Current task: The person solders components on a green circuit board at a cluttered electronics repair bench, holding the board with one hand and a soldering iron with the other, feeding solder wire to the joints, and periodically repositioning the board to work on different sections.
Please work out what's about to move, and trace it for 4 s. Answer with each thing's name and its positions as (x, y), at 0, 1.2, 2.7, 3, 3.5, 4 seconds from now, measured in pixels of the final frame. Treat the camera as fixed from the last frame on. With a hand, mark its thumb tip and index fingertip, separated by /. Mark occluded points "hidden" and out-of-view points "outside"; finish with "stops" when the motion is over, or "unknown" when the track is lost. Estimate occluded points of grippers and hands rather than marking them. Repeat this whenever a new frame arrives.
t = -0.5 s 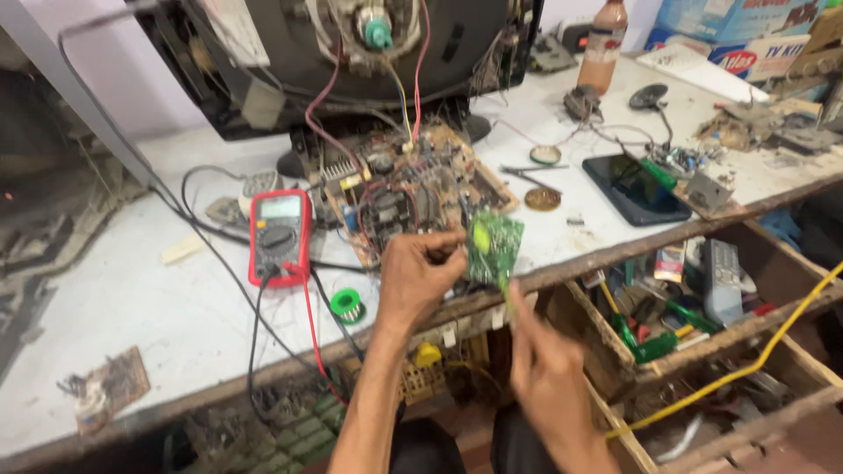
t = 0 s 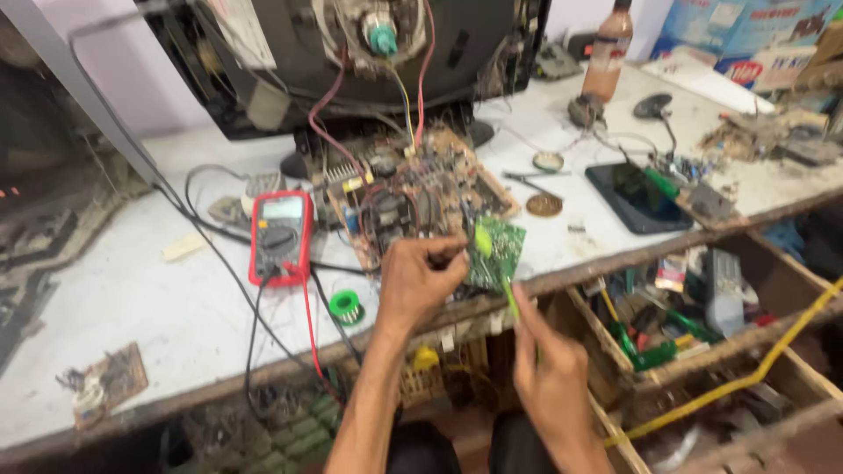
green and black toothbrush: (508, 292) (546, 297) (532, 286) (535, 294) (622, 321) (630, 331)
left hand: (461, 258)/(459, 240) (467, 260)/(464, 241) (479, 249)/(477, 234) (477, 250)/(476, 235) (471, 246)/(470, 230) (461, 244)/(462, 228)
right hand: (521, 333)/(519, 294) (551, 338)/(556, 300) (541, 331)/(543, 297) (543, 333)/(542, 299) (635, 351)/(639, 321) (660, 365)/(651, 329)

